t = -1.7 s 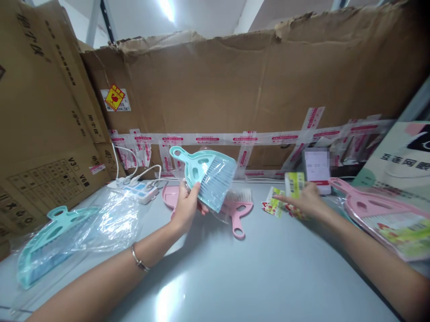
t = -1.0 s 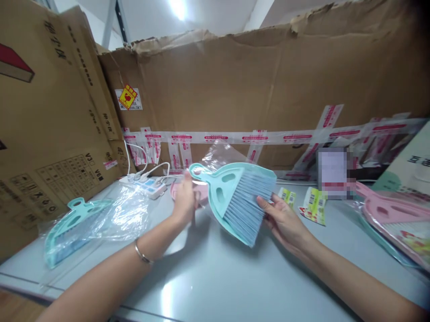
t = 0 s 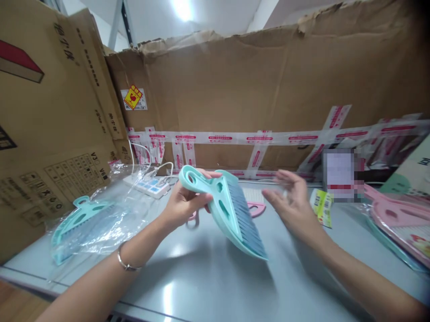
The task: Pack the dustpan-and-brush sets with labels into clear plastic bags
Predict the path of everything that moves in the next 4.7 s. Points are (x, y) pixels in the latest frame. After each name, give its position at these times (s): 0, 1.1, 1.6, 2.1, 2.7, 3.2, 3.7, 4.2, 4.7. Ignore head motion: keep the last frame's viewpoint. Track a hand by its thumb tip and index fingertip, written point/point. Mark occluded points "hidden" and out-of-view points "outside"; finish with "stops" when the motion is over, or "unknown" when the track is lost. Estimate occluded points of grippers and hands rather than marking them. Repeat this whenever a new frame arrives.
teal dustpan: (224, 217) (201, 190) (183, 187) stops
teal hand brush: (232, 206) (242, 201) (247, 200) stops
pink dustpan: (402, 220) (402, 220) (356, 195) (329, 180) (212, 177) (207, 173) (231, 189) (229, 188) (235, 199)
pink brush with white bristles: (408, 224) (408, 224) (362, 200) (334, 186) (217, 177) (212, 173) (235, 191) (233, 189) (240, 199)
clear plastic bag: (406, 231) (406, 231) (364, 210) (340, 199) (226, 183) (222, 181) (241, 191) (239, 190) hidden
green and yellow label card: (420, 243) (420, 243) (374, 220) (349, 208) (234, 192) (304, 217) (298, 219) stops
left hand: (216, 194)/(213, 182) (184, 200)/(192, 205) (187, 193)/(198, 189) (215, 190)/(217, 184) (207, 182)/(203, 188) (205, 180)/(199, 184) (223, 196)/(219, 197) (210, 188)/(215, 206) unknown
right hand: (256, 193)/(262, 178) (265, 206)/(243, 203) unknown

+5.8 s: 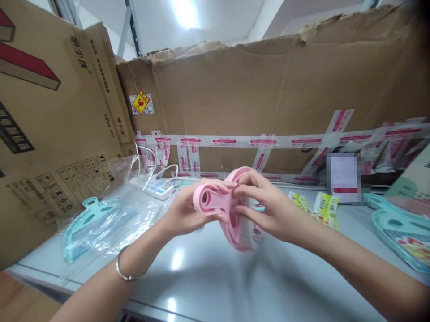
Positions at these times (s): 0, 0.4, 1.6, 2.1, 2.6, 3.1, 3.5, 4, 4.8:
pink dustpan: (228, 210) (199, 175) (198, 199) stops
pink brush with white bristles: (241, 215) (252, 176) (248, 206) stops
teal dustpan: (402, 232) (402, 232) hidden (215, 178) (223, 192) (252, 195) (238, 204) (211, 193) (204, 182)
teal hand brush: (406, 234) (406, 234) hidden (218, 178) (226, 192) (257, 197) (243, 203) (216, 186) (254, 178)
clear plastic bag: (409, 243) (409, 243) hidden (223, 187) (219, 167) (133, 172) stops
green and yellow label card: (415, 251) (415, 251) hidden (225, 183) (236, 196) (274, 196) (264, 204) (328, 219) (332, 214)
left hand: (237, 224)/(233, 196) (198, 177)/(186, 174) (218, 183)/(219, 184) (209, 182)/(204, 190) (190, 169)/(194, 180) (125, 167)/(107, 165) (217, 193)/(217, 178) (197, 175)/(195, 166) (201, 184)/(195, 181)
right hand: (232, 208)/(231, 209) (257, 184)/(255, 186) unknown

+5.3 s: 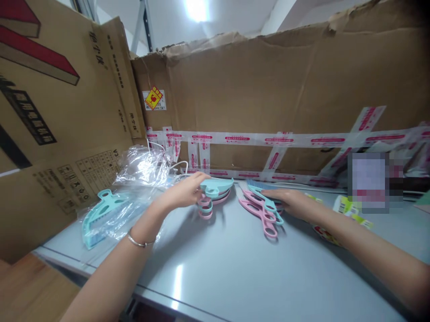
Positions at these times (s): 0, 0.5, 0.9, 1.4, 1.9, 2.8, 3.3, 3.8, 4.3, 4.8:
teal dustpan: (216, 187) (211, 187) (211, 187) (211, 181) (232, 215) (240, 218) (248, 227) (243, 224) (243, 222) (236, 226)
teal hand brush: (263, 197) (267, 196) (267, 196) (267, 196) (267, 196) (267, 196) (267, 196) (293, 181) (324, 170) (265, 237)
left hand: (199, 192)/(212, 182) (157, 225)/(160, 191) (164, 199)/(165, 191) (192, 182)/(197, 183) (209, 155)/(214, 151) (232, 196)/(234, 190) (238, 205)/(242, 194) (234, 205)/(240, 191) (230, 205)/(239, 192) (242, 208)/(245, 198)
right hand: (279, 204)/(257, 196) (278, 205)/(262, 198) (275, 202)/(264, 202) (275, 202)/(264, 203) (285, 182)/(272, 174) (282, 199)/(271, 191) (278, 205)/(271, 204) (309, 183)/(306, 181) (376, 173)/(361, 170) (291, 231)/(277, 218)

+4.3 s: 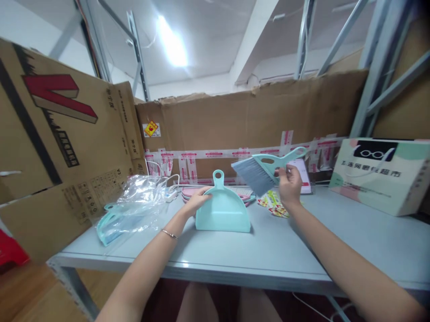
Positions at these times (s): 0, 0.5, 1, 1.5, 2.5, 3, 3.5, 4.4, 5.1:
teal dustpan: (222, 210) (217, 211) (221, 212) (226, 214) (225, 214) (227, 216) (225, 215) (217, 203) (216, 196)
teal hand brush: (263, 169) (233, 213) (228, 212) (226, 215) (225, 214) (226, 217) (224, 216) (217, 204) (218, 197)
green and yellow label card: (279, 207) (279, 207) (279, 207) (279, 207) (279, 207) (279, 207) (261, 209) (217, 213) (219, 200)
left hand: (212, 198)/(218, 189) (217, 195)/(220, 191) (228, 215)/(224, 192) (220, 202)/(221, 197) (217, 200)/(218, 196) (218, 201)/(219, 198) (216, 200)/(217, 199) (210, 193)/(211, 195) (218, 200)/(211, 190)
right hand: (281, 167)/(280, 167) (243, 202)/(238, 199) (240, 202)/(240, 195) (239, 203)/(239, 210) (240, 187)/(240, 187) (292, 200)/(302, 202) unknown

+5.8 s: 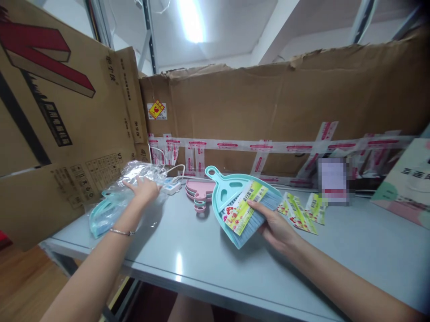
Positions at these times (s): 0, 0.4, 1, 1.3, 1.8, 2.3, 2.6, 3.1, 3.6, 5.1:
teal dustpan: (241, 205) (240, 211) (246, 215) (247, 209) (241, 204) (243, 202) (229, 196) (233, 203) (231, 203) (229, 200)
teal hand brush: (243, 207) (243, 212) (249, 217) (248, 212) (242, 206) (244, 204) (230, 199) (233, 205) (232, 204) (229, 203)
clear plastic bag: (142, 175) (205, 167) (230, 176) (238, 178) (237, 181) (240, 187) (231, 189) (234, 197) (233, 204) (228, 204)
green and yellow label card: (245, 207) (249, 209) (245, 209) (247, 207) (246, 207) (247, 202) (228, 193) (229, 194) (224, 195) (225, 196)
left hand: (161, 183)/(157, 183) (200, 188)/(203, 168) (231, 201)/(235, 186) (236, 211)/(244, 200) (221, 190)/(224, 196) (238, 211)/(227, 203) (219, 203)/(213, 197) (217, 202)/(213, 201) (223, 215)/(216, 197) (209, 202)/(210, 201)
right hand: (246, 201)/(247, 193) (248, 201)/(246, 197) (245, 204)/(245, 201) (246, 204)/(246, 199) (248, 204)/(249, 196) (248, 200)/(251, 197) (264, 198)/(266, 205) (254, 216)/(249, 202) (254, 207)/(252, 206) (236, 257)/(264, 193)

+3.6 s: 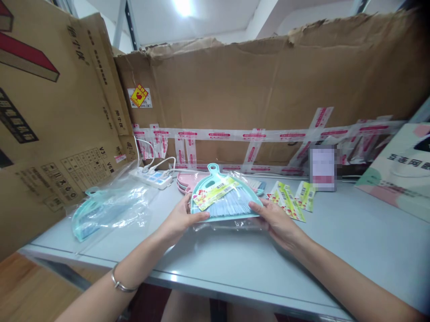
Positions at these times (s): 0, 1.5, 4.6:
pink dustpan: (187, 180) (187, 180) (201, 173)
teal dustpan: (222, 197) (220, 195) (357, 210)
teal hand brush: (223, 199) (220, 197) (361, 213)
clear plastic bag: (224, 200) (219, 200) (363, 220)
green and yellow label card: (214, 192) (216, 192) (353, 207)
left hand: (213, 213)/(207, 193) (198, 200)/(199, 199) (182, 160)/(185, 161)
right hand: (245, 203)/(243, 200) (226, 255)/(255, 187) (325, 158)/(325, 151)

